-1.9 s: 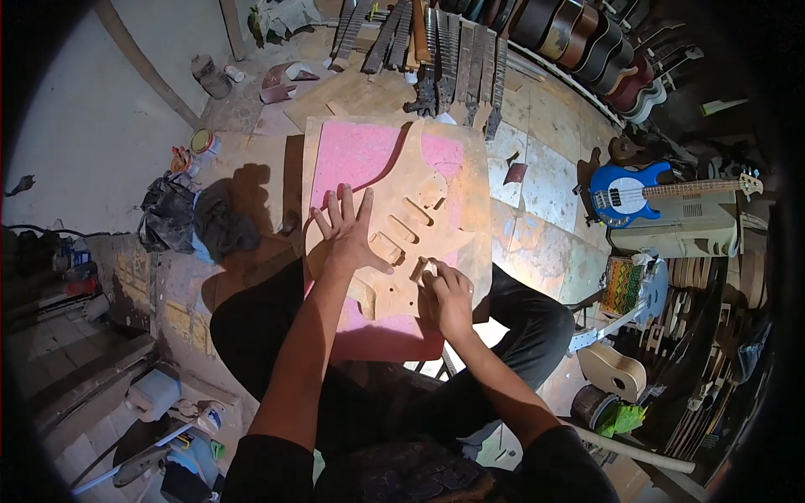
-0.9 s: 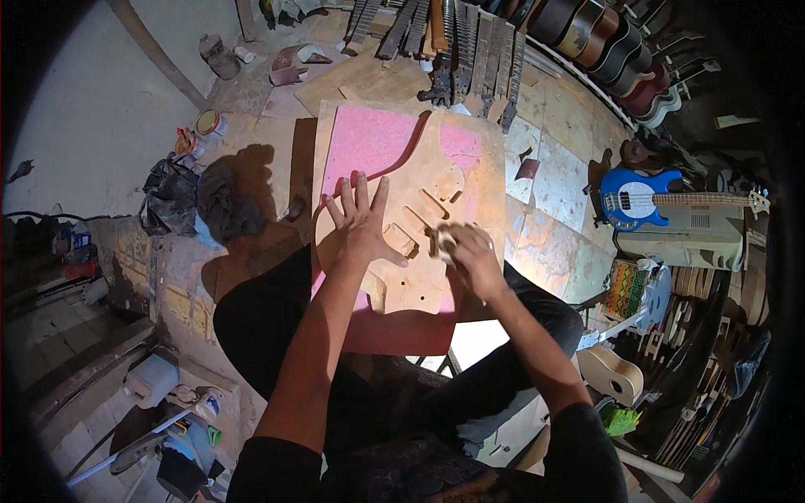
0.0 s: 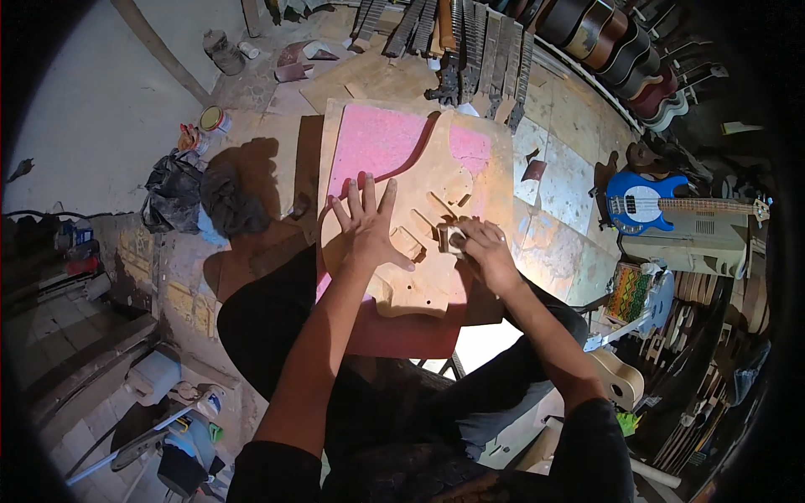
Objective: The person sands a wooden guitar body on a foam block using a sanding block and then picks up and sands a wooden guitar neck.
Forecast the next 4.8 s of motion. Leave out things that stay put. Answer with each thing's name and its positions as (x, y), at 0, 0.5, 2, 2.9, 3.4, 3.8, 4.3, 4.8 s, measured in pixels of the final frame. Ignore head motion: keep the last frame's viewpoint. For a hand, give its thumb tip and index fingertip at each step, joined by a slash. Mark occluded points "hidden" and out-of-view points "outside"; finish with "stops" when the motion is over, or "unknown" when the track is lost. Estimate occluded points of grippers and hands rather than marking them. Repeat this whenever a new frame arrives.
small sanding block: (458, 239) (467, 240) (444, 216) (458, 239) (454, 262) (445, 259) (427, 279) (412, 293)
piece of sandpaper: (454, 239) (464, 240) (440, 216) (454, 239) (450, 262) (443, 258) (425, 277) (409, 291)
right hand: (464, 252)/(456, 236) (471, 255)/(460, 237) (449, 234)/(441, 215) (458, 256)/(450, 237) (452, 274)/(449, 257) (440, 276)/(440, 255) (417, 298)/(419, 278) (412, 307)/(411, 287)

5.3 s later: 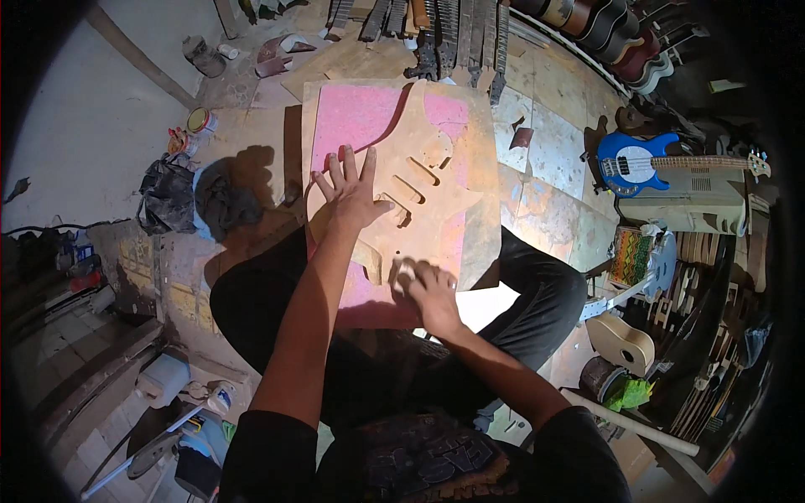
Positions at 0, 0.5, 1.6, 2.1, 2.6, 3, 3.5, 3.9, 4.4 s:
small sanding block: (406, 273) (398, 273) (382, 226) (375, 225) (365, 196) (374, 187) (387, 167) (401, 153) (404, 215)
piece of sandpaper: (404, 273) (396, 273) (380, 225) (373, 224) (362, 195) (372, 186) (385, 166) (398, 152) (400, 214)
left hand: (388, 208)/(368, 148) (389, 200)/(368, 149) (395, 177)/(371, 149) (351, 169)/(342, 158) (342, 160)/(345, 162) (341, 165)/(338, 169) (336, 167)/(332, 171) (338, 164)/(334, 167) (338, 162)/(334, 162)
right hand: (408, 289)/(401, 269) (395, 292)/(387, 271) (381, 251)/(374, 228) (376, 249)/(370, 223) (365, 217)/(362, 193) (376, 202)/(376, 181) (387, 181)/(387, 161) (387, 172)/(391, 153) (403, 240)/(412, 217)

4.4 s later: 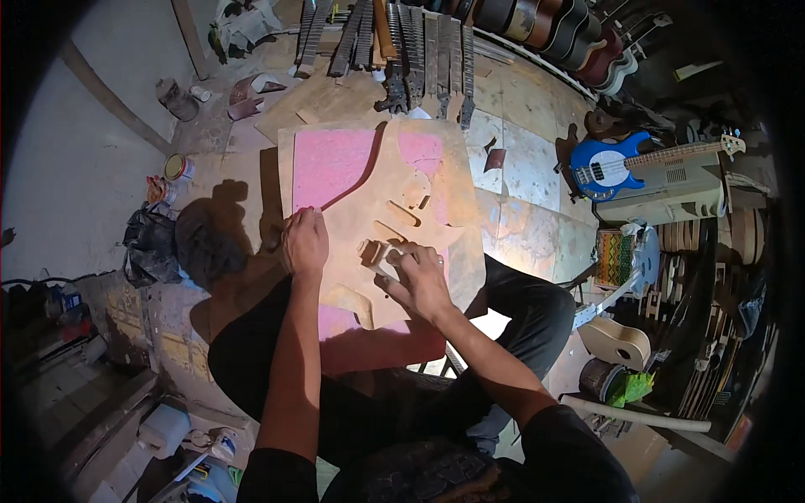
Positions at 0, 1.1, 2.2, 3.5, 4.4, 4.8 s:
small sanding block: (386, 260) (423, 263) (446, 229) (454, 226) (464, 228) (461, 227)
piece of sandpaper: (382, 259) (420, 262) (444, 227) (452, 224) (462, 227) (458, 226)
right hand: (388, 284)/(394, 261) (414, 278)/(420, 256) (430, 244)/(443, 224) (437, 240)/(452, 223) (435, 248)/(448, 232) (439, 242)/(450, 225)

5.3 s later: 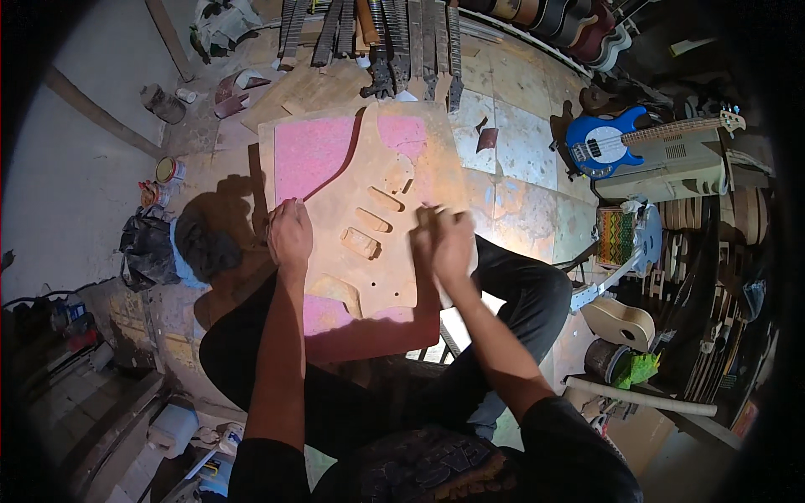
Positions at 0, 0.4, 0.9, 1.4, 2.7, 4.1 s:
small sanding block: (443, 221) (448, 221) (422, 243) (388, 270) (472, 223) (488, 214)
piece of sandpaper: (440, 220) (446, 220) (420, 242) (386, 268) (463, 220) (480, 211)
left hand: (299, 202)/(295, 205) (297, 203)/(294, 208) (297, 203)/(294, 208) (297, 203)/(294, 208) (420, 299)/(410, 264) (408, 200)/(385, 162)
right hand: (420, 233)/(429, 217) (421, 237)/(433, 216) (404, 258)/(415, 236) (383, 285)/(385, 258) (462, 229)/(476, 216) (474, 219)/(486, 211)

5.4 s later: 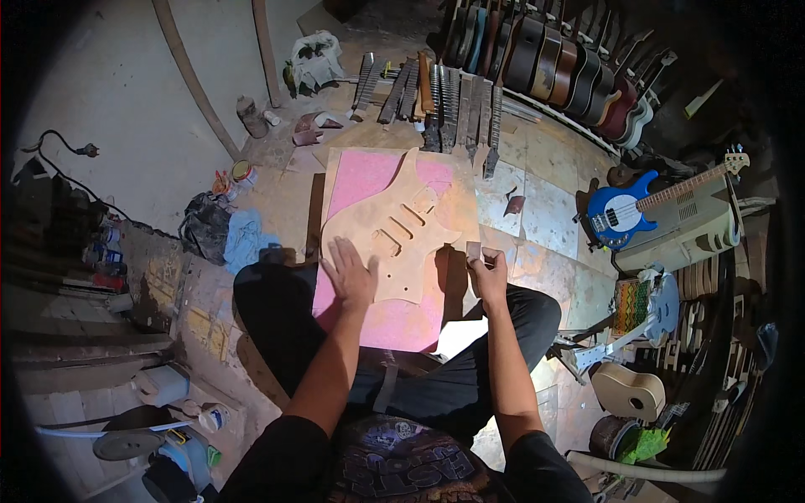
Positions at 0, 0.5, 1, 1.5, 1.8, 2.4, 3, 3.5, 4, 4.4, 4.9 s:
small sanding block: (479, 254) (479, 255) (472, 258) (467, 257) (438, 288) (419, 280) (431, 288) (428, 282) (450, 274) (452, 274) (456, 271)
piece of sandpaper: (474, 251) (474, 254) (467, 256) (462, 255) (441, 297) (424, 297) (434, 293) (426, 284) (448, 275) stops
left hand: (376, 259)/(345, 239) (401, 292)/(379, 278) (389, 295)/(371, 286) (401, 307)/(373, 291) (411, 304)/(410, 301) (415, 289)/(407, 275) (420, 300)/(420, 292) (420, 294)/(421, 287) (381, 247)/(350, 230) (397, 229)/(371, 207) (397, 243)/(358, 221)
right hand: (470, 258)/(480, 252) (471, 260)/(478, 253) (467, 264)/(473, 256) (460, 264)/(467, 256) (446, 275)/(435, 274) (425, 280)/(423, 283) (441, 274)/(441, 279) (435, 277)/(435, 277) (444, 276)/(448, 279) stops

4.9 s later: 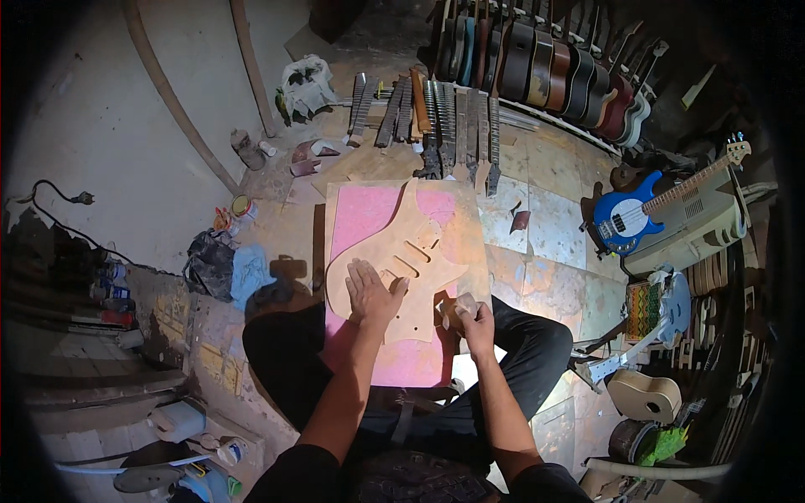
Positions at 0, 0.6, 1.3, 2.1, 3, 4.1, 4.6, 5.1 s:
unfinished wooden guitar body: (395, 264) (395, 264) (395, 264) (395, 264) (392, 265) (375, 253) (384, 251) (389, 251)
small sanding block: (465, 306) (471, 303) (481, 302) (480, 304) (461, 310) stops
piece of sandpaper: (463, 307) (465, 307) (468, 303) (471, 304) (422, 324) (411, 325) (441, 325) (434, 326)
left hand: (404, 281)/(363, 261) (414, 272)/(383, 243) unknown
right hand: (458, 308)/(462, 309) (460, 308)/(463, 307) (464, 303)/(468, 301) (465, 304)/(469, 303) (420, 327)/(417, 323) (416, 315)/(397, 307) (440, 311)/(436, 310) (426, 316)/(425, 304)

